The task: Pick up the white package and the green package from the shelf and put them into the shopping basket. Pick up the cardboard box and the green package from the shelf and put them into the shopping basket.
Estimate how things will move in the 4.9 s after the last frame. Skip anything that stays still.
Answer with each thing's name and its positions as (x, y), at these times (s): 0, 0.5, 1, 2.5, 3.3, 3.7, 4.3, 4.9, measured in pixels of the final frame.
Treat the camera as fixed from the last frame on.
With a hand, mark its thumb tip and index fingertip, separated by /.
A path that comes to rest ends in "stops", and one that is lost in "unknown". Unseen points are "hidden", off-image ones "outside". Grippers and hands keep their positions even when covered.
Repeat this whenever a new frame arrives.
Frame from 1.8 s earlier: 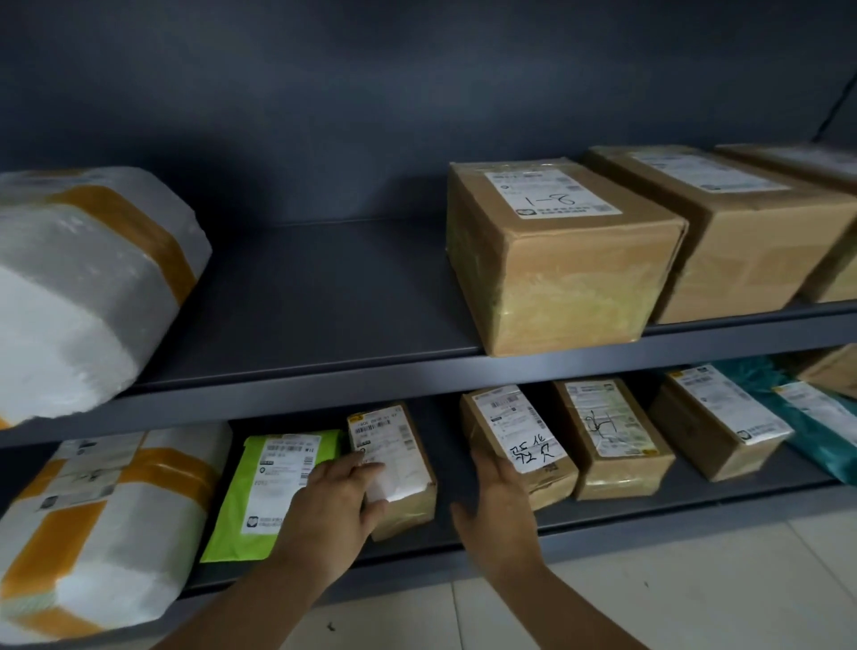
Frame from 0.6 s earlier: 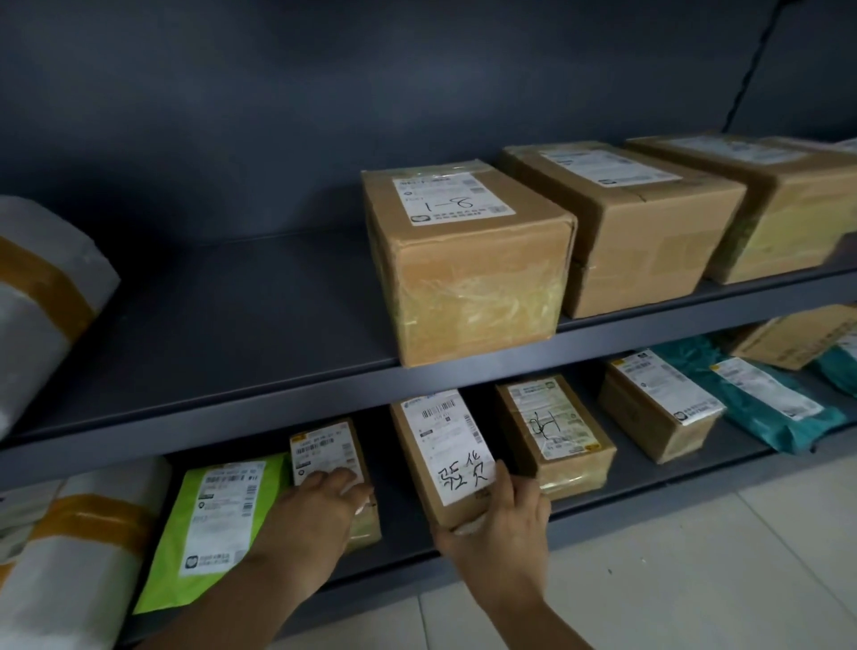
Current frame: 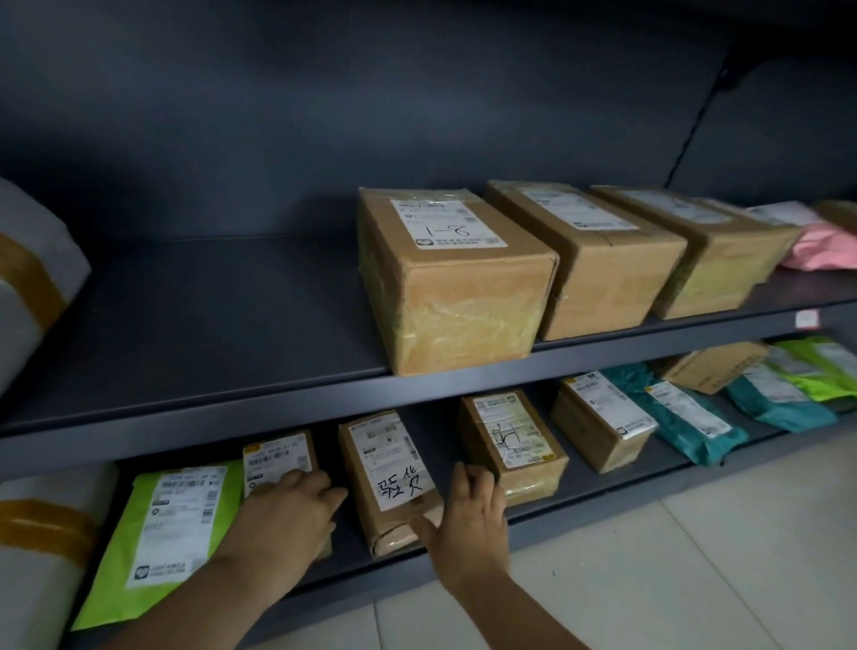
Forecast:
small cardboard box with bold handwriting on white label: (391, 476) (391, 472) (397, 473) (363, 477) stops
small cardboard box with yellowish taped label: (513, 442) (513, 442) (516, 438) (480, 452) (462, 437) (463, 445) stops
small cardboard box with white printed label: (604, 418) (604, 418) (604, 418) (602, 408) (558, 421) (551, 443) (544, 424) (544, 425)
left hand: (295, 590)/(326, 535) (400, 558)/(409, 509) (445, 513)/(441, 467) (533, 471)/(454, 440) (523, 439)/(468, 444) (567, 457)/(539, 416) (584, 458)/(564, 411) (691, 427)/(673, 393)
right hand: (412, 501)/(460, 445) (519, 489)/(554, 437) (494, 470)/(550, 416) (605, 450)/(622, 396) (574, 464)/(599, 406) (577, 500)/(592, 434) (560, 466)/(575, 410) (733, 424)/(740, 408)

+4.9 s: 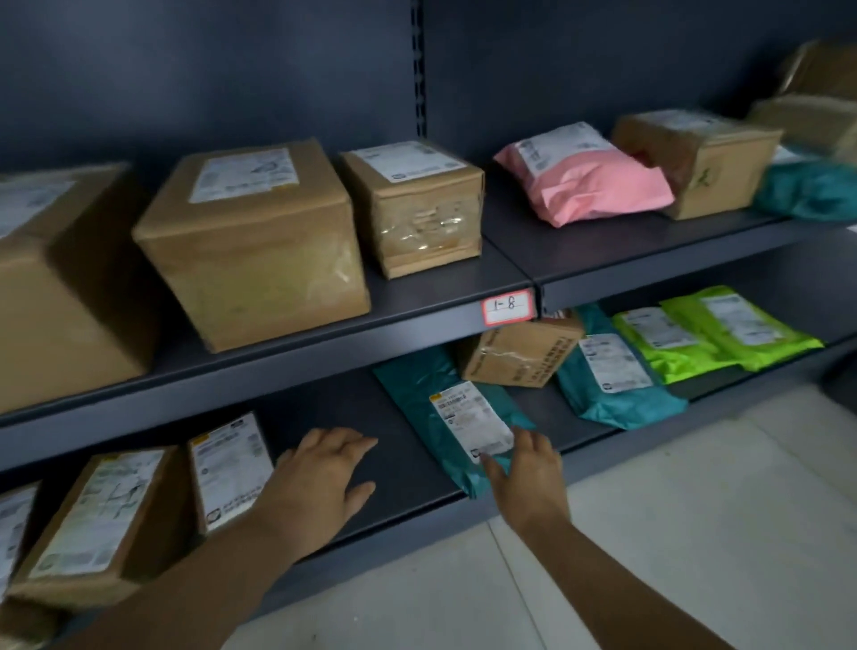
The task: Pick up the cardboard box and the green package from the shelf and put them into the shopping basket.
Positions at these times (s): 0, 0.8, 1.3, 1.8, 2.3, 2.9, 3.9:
teal mailer bag: (458, 418) (436, 448) (368, 454) (372, 444) stops
printed cardboard box with blue sticker: (520, 351) (520, 351) (520, 351) (520, 351) (520, 351) (520, 351) (549, 368)
left hand: (378, 473)/(382, 421) (418, 470)/(414, 434) (328, 517)/(316, 477) (405, 481)/(393, 448) (464, 438)/(447, 384) (501, 394)/(459, 348) (536, 419)/(508, 415)
right hand: (485, 447)/(514, 418) (471, 478)/(477, 463) (395, 475)/(406, 451) (485, 431)/(506, 403) (550, 403)/(582, 358) (558, 389)/(595, 357) (591, 381)/(590, 402)

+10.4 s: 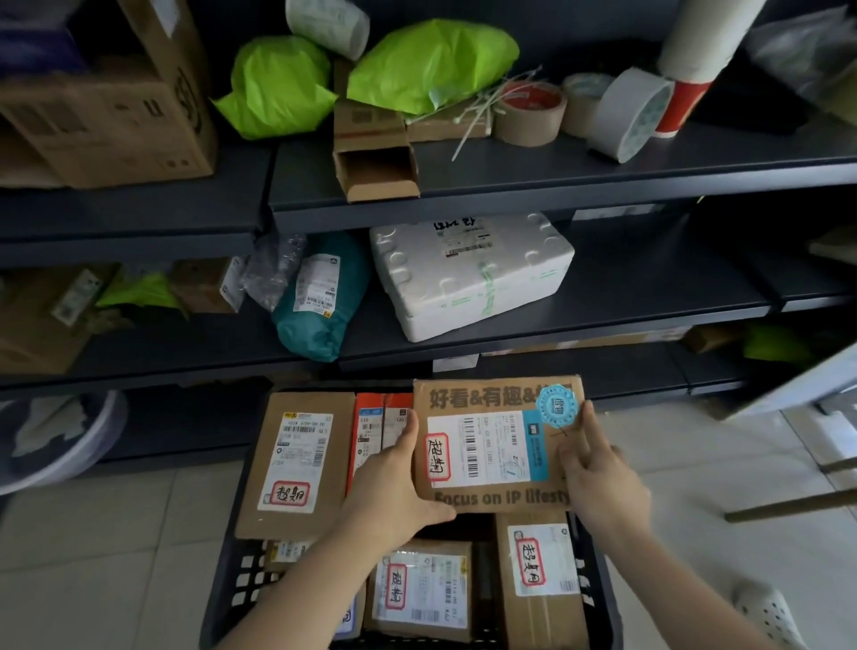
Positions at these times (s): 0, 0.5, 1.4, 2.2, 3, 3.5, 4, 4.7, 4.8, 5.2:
printed cardboard box with blue sticker: (498, 445) (494, 447) (500, 440) (503, 446) (504, 446) (519, 468) hidden hidden hidden hidden
left hand: (458, 514)/(407, 401) (453, 511)/(399, 404) (459, 473)/(405, 396) (468, 491)/(438, 415) (437, 478)/(410, 410) (125, 577)/(134, 481) unknown
right hand: (563, 440)/(588, 395) (565, 442)/(587, 392) (574, 427)/(590, 386) (577, 432)/(574, 406) (574, 436)/(573, 404) (424, 479)/(396, 404) unknown

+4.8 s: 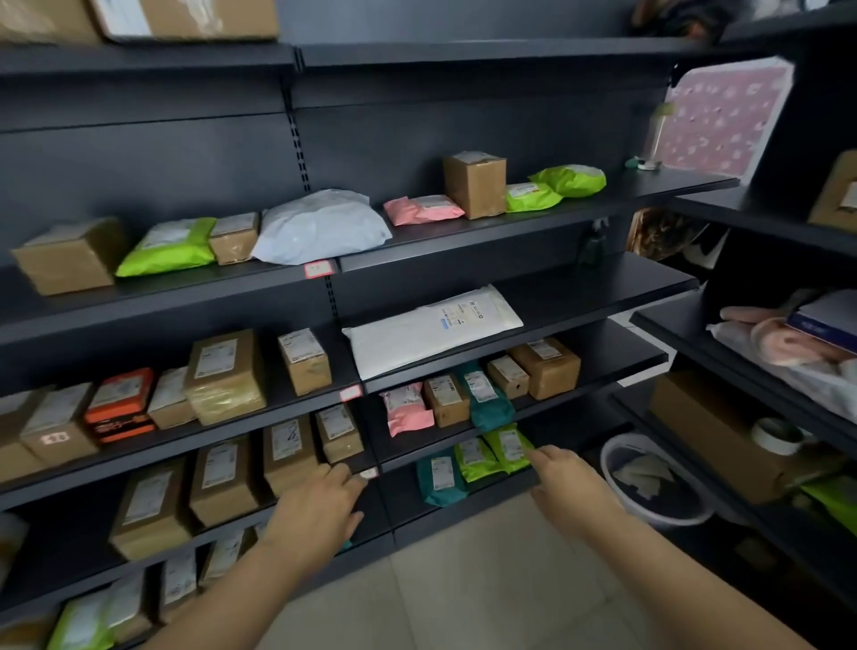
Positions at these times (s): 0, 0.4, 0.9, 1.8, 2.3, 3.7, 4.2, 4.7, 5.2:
teal mailer bag: (441, 476) (441, 476) (441, 476) (441, 472) (410, 488) stops
small lime green mailer bag: (474, 457) (474, 457) (474, 457) (476, 459) (462, 468) (452, 474) stops
larger lime green mailer bag: (510, 446) (510, 446) (510, 446) (510, 446) (510, 446) (504, 451) (490, 452) (488, 458) (497, 451)
left hand: (359, 533)/(361, 493) (416, 466)/(419, 437) (444, 457)/(445, 447) (450, 498)/(452, 478) (404, 532)/(409, 517) (449, 520)/(458, 496) (462, 487)/(459, 478) (478, 477)/(468, 455) (462, 493)/(457, 474)
right hand: (535, 480)/(522, 441) (544, 414)/(528, 392) (506, 448)/(498, 430) (476, 481)/(469, 465) (465, 482)/(457, 471) (506, 467)/(517, 462) (505, 469)/(503, 465) (505, 473)/(502, 469) (499, 470)/(495, 460)

